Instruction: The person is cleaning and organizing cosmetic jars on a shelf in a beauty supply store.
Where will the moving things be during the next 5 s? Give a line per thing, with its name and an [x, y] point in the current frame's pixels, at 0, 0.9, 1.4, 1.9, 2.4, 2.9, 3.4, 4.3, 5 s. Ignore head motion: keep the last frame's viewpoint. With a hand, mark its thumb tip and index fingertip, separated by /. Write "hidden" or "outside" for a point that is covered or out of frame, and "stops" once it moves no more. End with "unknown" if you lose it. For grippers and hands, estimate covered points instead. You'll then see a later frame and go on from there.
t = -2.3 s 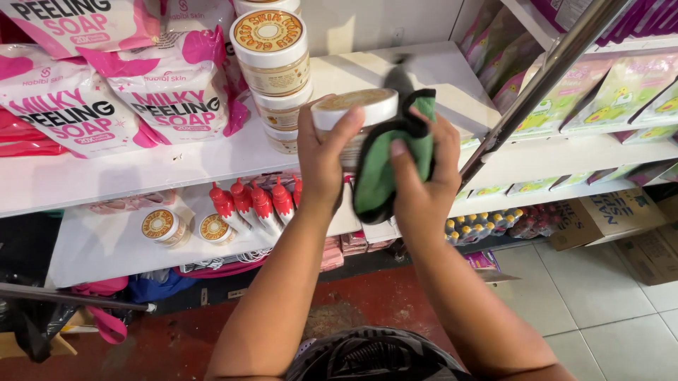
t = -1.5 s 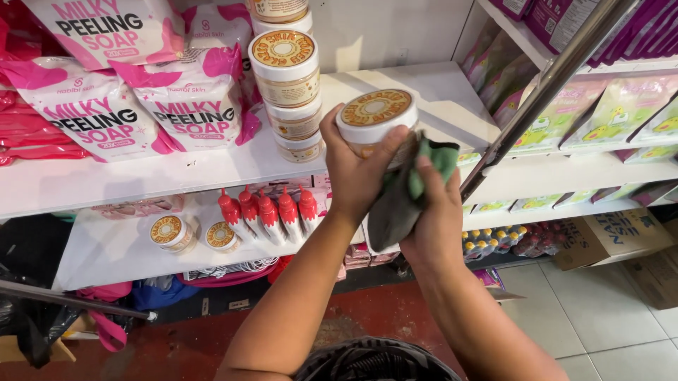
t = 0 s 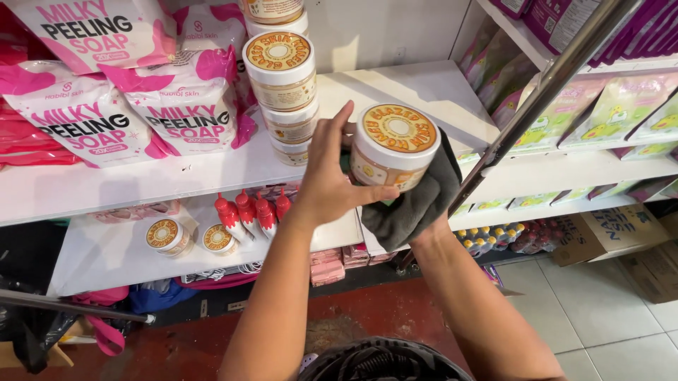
white jar with orange lid label: [394, 146] [365, 151] [346, 156] [319, 150] [307, 140] [288, 135] [271, 126] [263, 55] [259, 29]
green and gray cleaning cloth: [415, 201] [416, 135] [396, 124] [381, 114] [385, 133] stops
left hand: [395, 195]/[348, 104] [383, 157]/[353, 131] [345, 169]/[325, 132] [319, 167]/[294, 124] [310, 157]/[280, 115] [300, 160]/[257, 103] [262, 155]/[233, 91] [248, 91]/[226, 15] [228, 42]/[221, 2]
right hand: [431, 142]/[395, 133] [408, 130]/[415, 109] [390, 114]/[398, 100] [361, 141]/[366, 114] [355, 157]/[341, 109] [300, 197]/[331, 105] [284, 191]/[314, 102] [298, 102]/[308, 40] [263, 72]/[308, 27]

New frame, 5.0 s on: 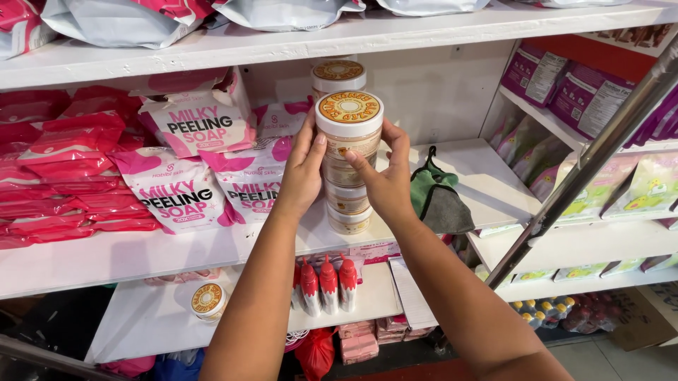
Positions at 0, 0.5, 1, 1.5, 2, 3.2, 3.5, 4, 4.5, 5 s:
left hand: [322, 134]/[316, 106] [339, 175]/[322, 142] [350, 176]/[332, 141] [316, 200]/[306, 165] [308, 256]/[295, 222] [232, 339]/[210, 306] [235, 336]/[219, 305] [251, 322]/[244, 299] [258, 324]/[239, 296] [251, 344]/[231, 318]
right hand: [347, 155]/[382, 122] [348, 186]/[367, 144] [348, 181]/[358, 145] [330, 214]/[344, 172] [318, 262]/[320, 220] [250, 344]/[252, 305] [249, 338]/[251, 305] [258, 326]/[258, 298] [257, 324]/[252, 297] [250, 343]/[245, 317]

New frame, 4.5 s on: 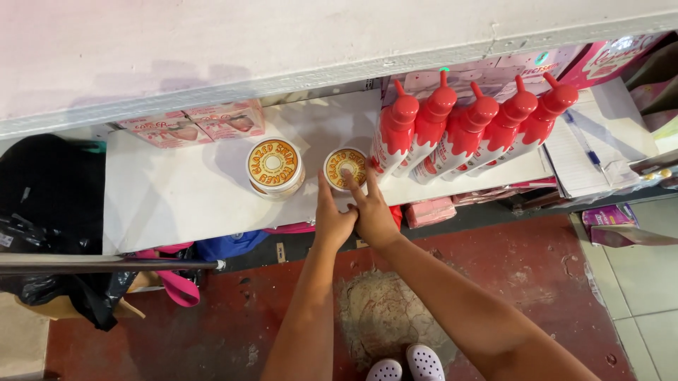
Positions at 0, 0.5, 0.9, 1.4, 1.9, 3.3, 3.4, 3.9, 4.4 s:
white jar with orange lid label: [346, 171] [355, 196] [435, 207] outside outside outside outside outside outside
left hand: [353, 207]/[318, 169] [363, 235]/[328, 201] [436, 288]/[380, 221] outside outside unknown
right hand: [351, 207]/[344, 170] [361, 234]/[355, 201] [435, 274]/[443, 222] outside unknown

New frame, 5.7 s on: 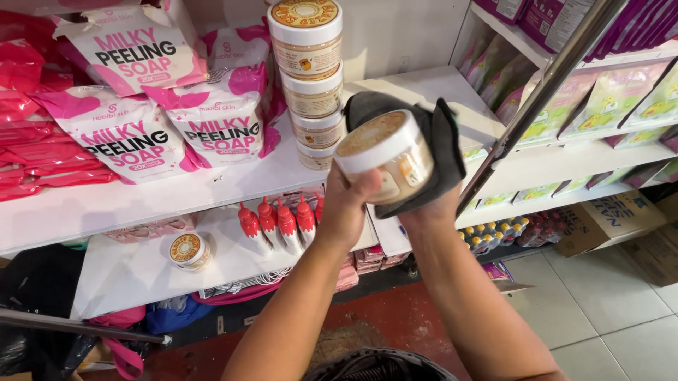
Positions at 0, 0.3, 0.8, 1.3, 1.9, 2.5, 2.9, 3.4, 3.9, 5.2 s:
green and gray cleaning cloth: [434, 148] [415, 199] [425, 153] [392, 170] [394, 185] [366, 208] [398, 196] [407, 164] [383, 122] hidden
white jar with orange lid label: [386, 158] [375, 146] [373, 166] [352, 182] [382, 224] [354, 170] [371, 168] [358, 176] [342, 162] [339, 117]
left hand: [373, 177]/[376, 140] [402, 177]/[354, 124] [369, 168]/[363, 136] [358, 179]/[352, 158] [383, 225]/[376, 178] [324, 169]/[381, 163] [339, 173]/[384, 172] [321, 159]/[361, 157] [314, 146]/[325, 132] [315, 156]/[276, 94]
right hand: [440, 141]/[416, 123] [427, 164]/[392, 152] [431, 145]/[424, 132] [398, 178]/[405, 147] [405, 178]/[393, 158] [363, 223]/[389, 181] [392, 208]/[418, 170] [405, 179]/[416, 147] [372, 148]/[382, 119] [337, 181]/[370, 93]

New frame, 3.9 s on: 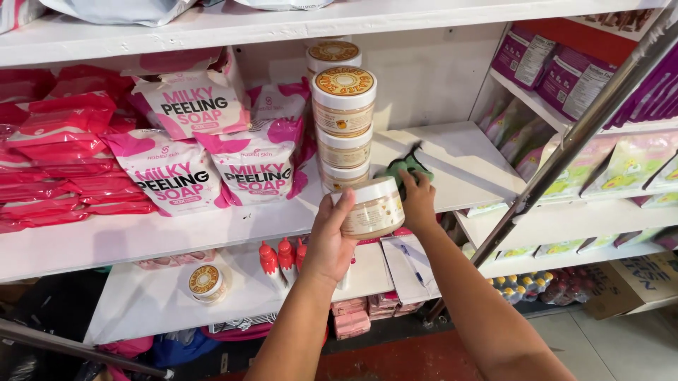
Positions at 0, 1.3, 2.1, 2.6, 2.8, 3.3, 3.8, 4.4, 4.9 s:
green and gray cleaning cloth: [406, 171] hidden hidden [419, 196] stops
white jar with orange lid label: [369, 208] [369, 173] [349, 172] [360, 117] [359, 102] [357, 82] [347, 79] [343, 70] [342, 68]
left hand: [344, 193]/[353, 180] [350, 207]/[318, 149] [312, 194]/[324, 145] [328, 143]/[317, 105] [344, 132]/[320, 84] [352, 101]/[322, 66] [346, 80]/[316, 57] [344, 129]/[330, 89] [345, 122]/[318, 80]
right hand: [394, 194]/[404, 168] [367, 229]/[400, 152] [383, 206]/[376, 143] [329, 164]/[388, 104] [325, 140]/[393, 88] [322, 112]/[390, 66] [345, 135]/[396, 80] [340, 142]/[367, 94] [344, 132]/[371, 83]

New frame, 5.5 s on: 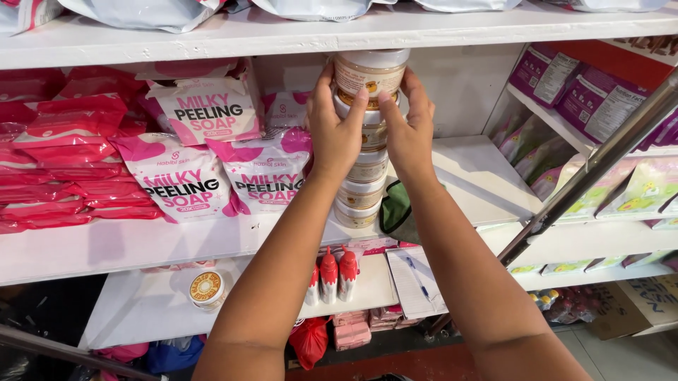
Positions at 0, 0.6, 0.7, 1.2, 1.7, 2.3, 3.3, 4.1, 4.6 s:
left hand: [365, 93]/[332, 65] [377, 121]/[373, 89] [374, 116]/[372, 86] [372, 164]/[361, 124] [341, 228]/[332, 193] [252, 272]/[239, 239] [194, 352]/[166, 317] [203, 313]/[193, 296] [223, 306]/[203, 296]
right hand: [383, 98]/[404, 69] [383, 123]/[381, 90] [381, 118]/[378, 86] [387, 160]/[391, 124] [360, 236]/[361, 198] [297, 290]/[301, 250] [224, 359]/[224, 312] [210, 330]/[219, 296] [216, 326]/[234, 295]

